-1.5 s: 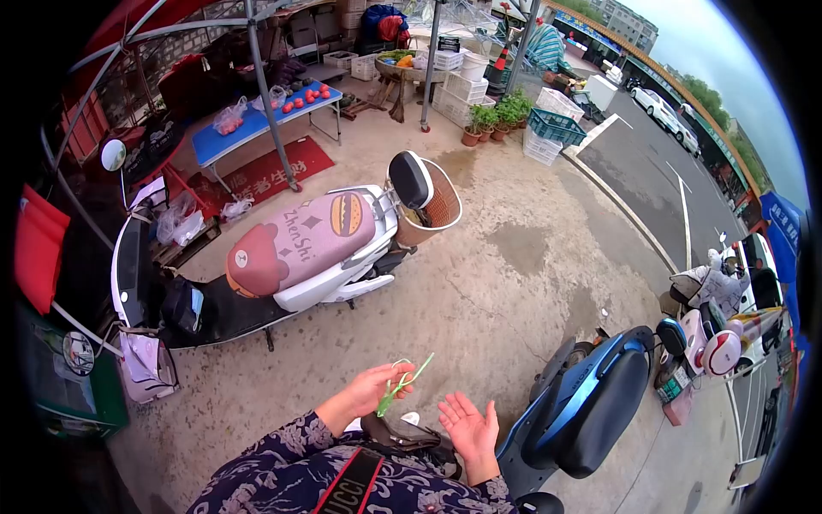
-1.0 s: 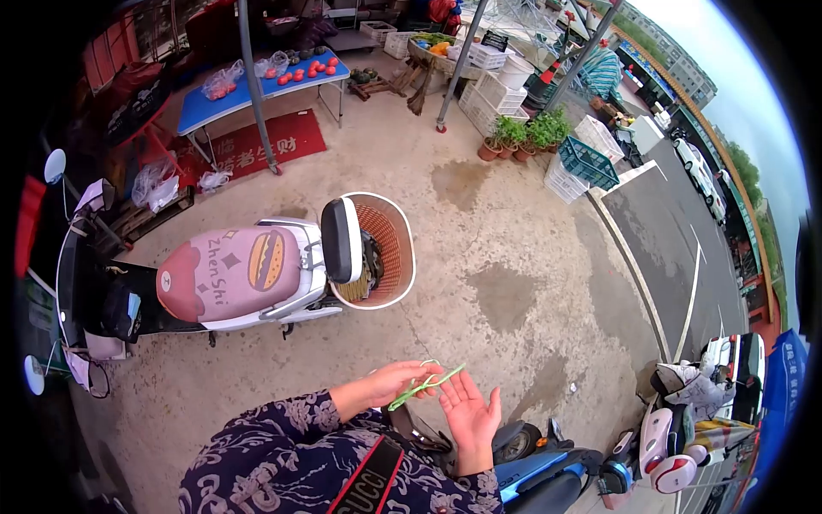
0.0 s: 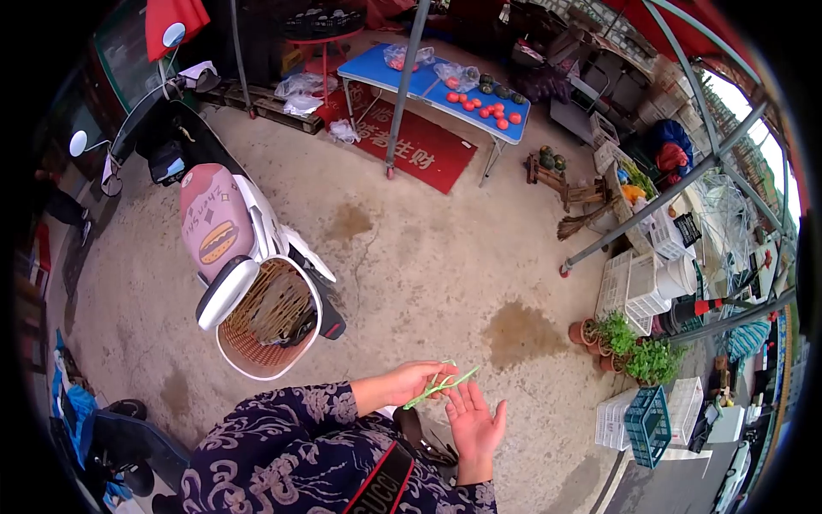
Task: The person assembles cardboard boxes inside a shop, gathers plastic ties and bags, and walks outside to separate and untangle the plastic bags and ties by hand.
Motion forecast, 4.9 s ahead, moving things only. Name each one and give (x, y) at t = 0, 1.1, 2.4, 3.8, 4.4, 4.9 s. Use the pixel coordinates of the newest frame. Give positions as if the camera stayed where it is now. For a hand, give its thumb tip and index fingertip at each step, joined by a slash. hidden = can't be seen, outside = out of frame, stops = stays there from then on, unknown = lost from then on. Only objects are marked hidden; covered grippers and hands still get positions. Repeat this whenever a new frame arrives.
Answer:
green plastic ties: (437, 388) (400, 139) (285, 58) (295, 106) hidden hidden
small crumpled clear plastic bags: (343, 131) (343, 131) (343, 131) (326, 114) (281, 129) (297, 117)
left hand: (441, 363)/(456, 371) (386, 130)/(397, 130) (280, 56)/(285, 56) (302, 106)/(301, 112) (268, 123)/(268, 123) (279, 112)/(280, 111)
right hand: (510, 401)/(472, 383) (435, 112)/(411, 124) (323, 42)/(311, 47) (318, 107)/(317, 108) (318, 100)/(318, 102) (305, 103)/(306, 105)

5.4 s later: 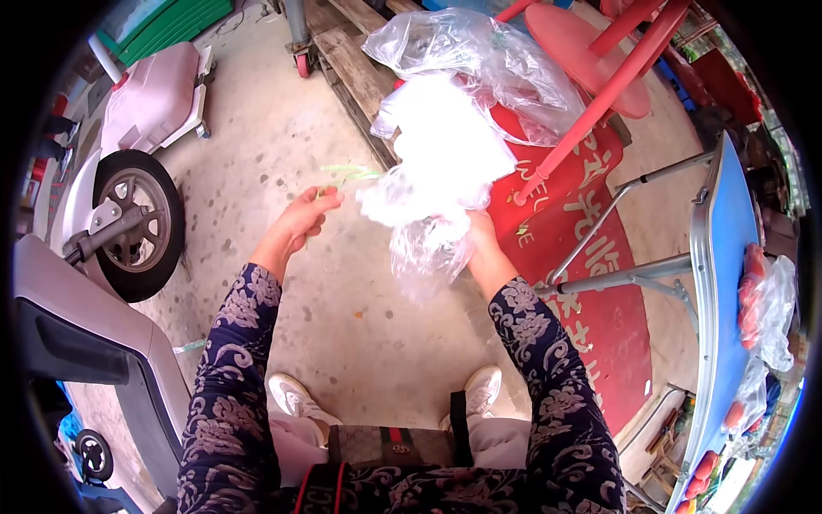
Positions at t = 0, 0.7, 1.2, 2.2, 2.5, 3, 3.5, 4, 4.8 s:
green plastic ties: (349, 172) hidden hidden hidden (267, 207) (160, 233) hidden hidden hidden
small crumpled clear plastic bags: (425, 231) (338, 198) (320, 182) (374, 216) (212, 176) (94, 181) hidden hidden hidden
stack of white plastic bags: (447, 128) (441, 133) (442, 205) (387, 235) (368, 246) (330, 358) hidden hidden hidden
large clear plastic bag: (485, 67) (485, 67) (485, 67) (437, 157) (392, 122) (260, 69) hidden hidden hidden
left hand: (341, 195)/(337, 194) (352, 189)/(368, 186) (327, 177)/(332, 166) (357, 183)/(374, 178) (233, 171)/(244, 156) (126, 191)/(123, 202) unknown
right hand: (447, 206)/(443, 196) (478, 157)/(505, 152) (500, 189)/(498, 160) (400, 288)/(401, 285) (420, 237)/(394, 207) (424, 345)/(367, 280) unknown

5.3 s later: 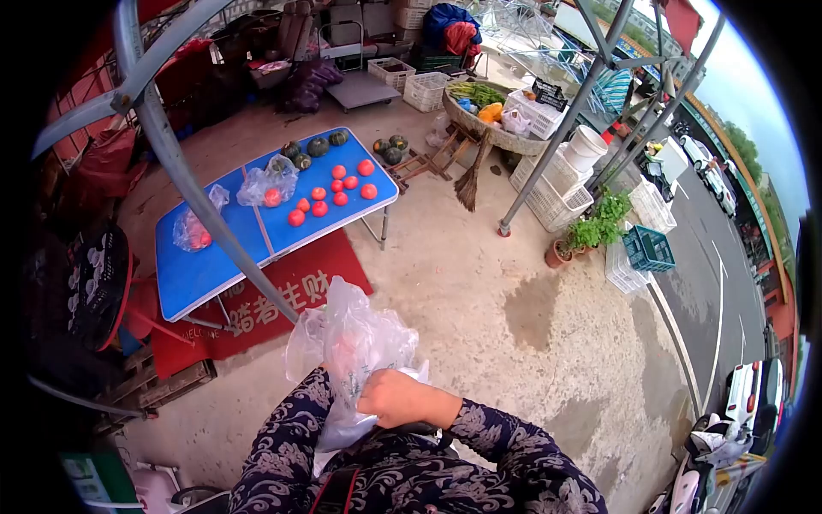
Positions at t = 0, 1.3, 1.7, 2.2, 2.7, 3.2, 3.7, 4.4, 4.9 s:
stack of white plastic bags: (344, 424) (503, 201) (500, 147) (483, 118) (499, 110) (505, 103) (504, 98) (524, 92) (513, 105)
large clear plastic bag: (353, 344) (388, 144) (374, 136) (388, 110) (427, 83) (475, 77) (486, 82) stops
left hand: (357, 332)/(365, 326) (389, 132)/(390, 133) (374, 125)/(373, 127) (395, 96)/(394, 98) (444, 75)/(443, 77) (489, 72)/(490, 73) (476, 93)/(478, 95) (515, 82)/(523, 89) (506, 105)/(509, 113)
right hand: (380, 415)/(377, 408) (527, 206)/(523, 204) (513, 151)/(510, 151) (495, 122)/(492, 122) (509, 112)/(506, 114) (512, 104)/(510, 107) (509, 99)/(506, 101) (527, 97)/(527, 104) (514, 101)/(521, 103)

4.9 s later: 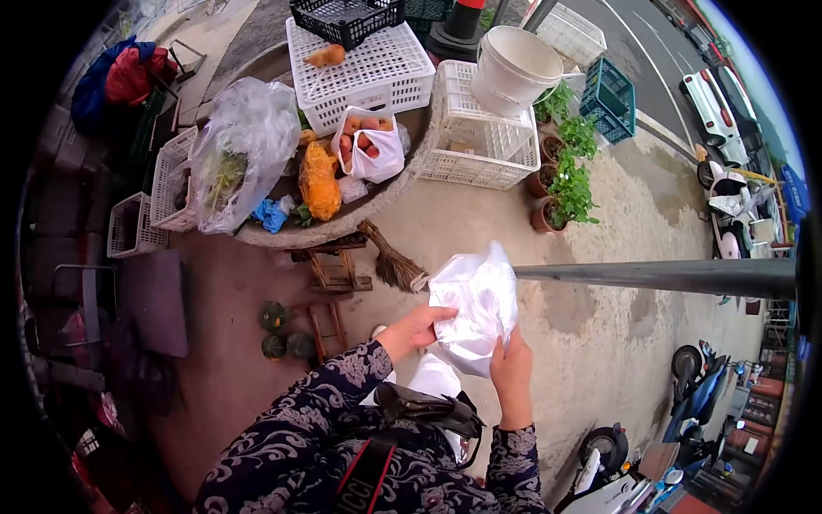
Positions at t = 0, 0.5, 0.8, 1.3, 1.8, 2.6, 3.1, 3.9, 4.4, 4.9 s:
green plastic ties: hidden hidden hidden hidden hidden (716, 406) (720, 420) (723, 435) hidden hidden
stack of white plastic bags: (475, 306) (495, 354) (535, 377) (600, 410) (662, 375) (721, 384) (735, 373) (724, 422) (707, 444) (701, 443)
left hand: (455, 311)/(463, 298) (505, 344)/(508, 358) (535, 395)/(529, 393) (606, 420)/(601, 419) (671, 384)/(667, 383) (720, 400)/(719, 394) (746, 371)/(741, 374) (731, 427)/(727, 429) (714, 450)/(708, 452) (715, 437)/(708, 440)
right hand: (500, 340)/(508, 315) (499, 396)/(503, 376) (528, 418)/(535, 403) (592, 450)/(601, 448) (660, 417)/(666, 408) (717, 411)/(716, 404) (732, 392)/(732, 387) (723, 429)/(720, 430) (719, 433)/(714, 436) (717, 425)/(710, 427)

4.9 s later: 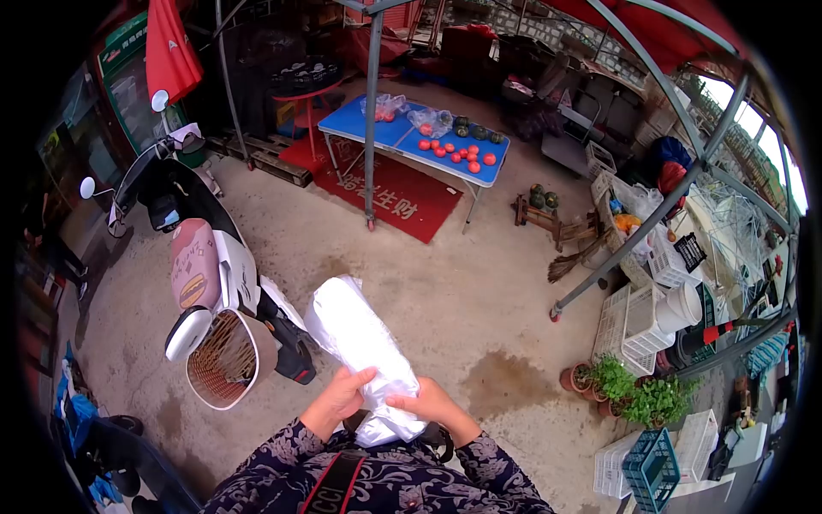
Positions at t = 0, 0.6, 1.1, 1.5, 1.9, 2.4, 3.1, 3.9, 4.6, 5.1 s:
green plastic ties: hidden hidden hidden hidden hidden hidden (473, 102) (479, 115) (529, 127) (545, 123)
stack of white plastic bags: (363, 350) (436, 268) (474, 205) (509, 186) (509, 160) (492, 133) (449, 106) (416, 113) stops
left hand: (373, 370)/(379, 354) (452, 243)/(453, 244) (494, 175)/(492, 180) (527, 160)/(523, 165) (521, 137)/(516, 141) (500, 114)/(499, 118) (469, 100)/(468, 102) (478, 115)/(478, 115) (533, 135)/(530, 135) (534, 120)/(533, 120)
right hand: (389, 402)/(389, 388) (484, 272)/(488, 257) (516, 196)/(516, 196) (546, 172)/(543, 173) (542, 146)/(539, 146) (519, 116)/(515, 116) (465, 85)/(460, 85) (475, 115)/(472, 117) (530, 123)/(529, 127) (549, 119)/(547, 123)

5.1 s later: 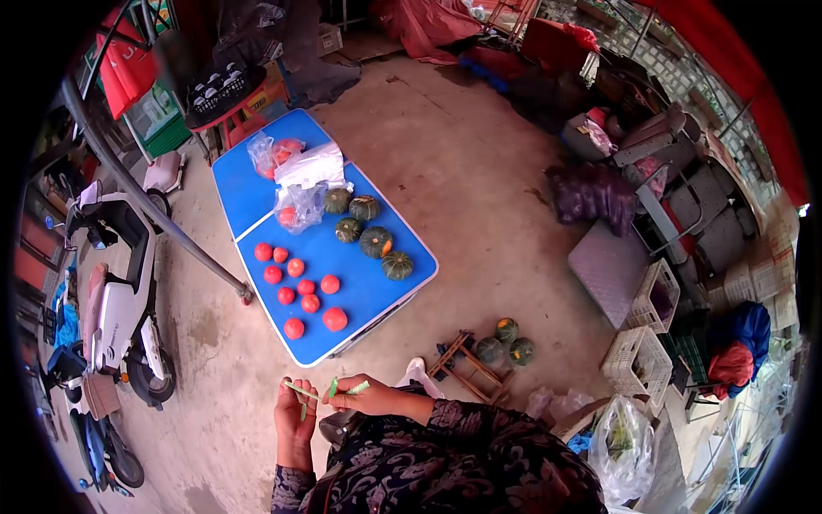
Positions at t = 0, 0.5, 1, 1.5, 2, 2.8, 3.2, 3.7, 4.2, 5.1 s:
green plastic ties: (329, 392) (437, 311) (437, 307) (375, 330) (431, 255) (501, 135) (477, 100) (477, 87) (466, 109) (439, 190)
left hand: (285, 381)/(290, 377) (398, 289)/(400, 290) (408, 288)/(409, 287) (372, 340)/(369, 336) (427, 258)/(429, 268) (503, 136)/(506, 142) (479, 100)/(482, 104) (479, 87)/(483, 90) (467, 109)/(473, 110) (441, 189)/(444, 187)
right hand: (331, 399)/(327, 401) (432, 315)/(427, 316) (446, 301)/(444, 302) (375, 332)/(377, 331) (437, 253)/(435, 255) (530, 138)/(527, 143) (506, 104)/(504, 109) (490, 85)/(489, 89) (470, 103)/(472, 107) (415, 167)/(416, 166)

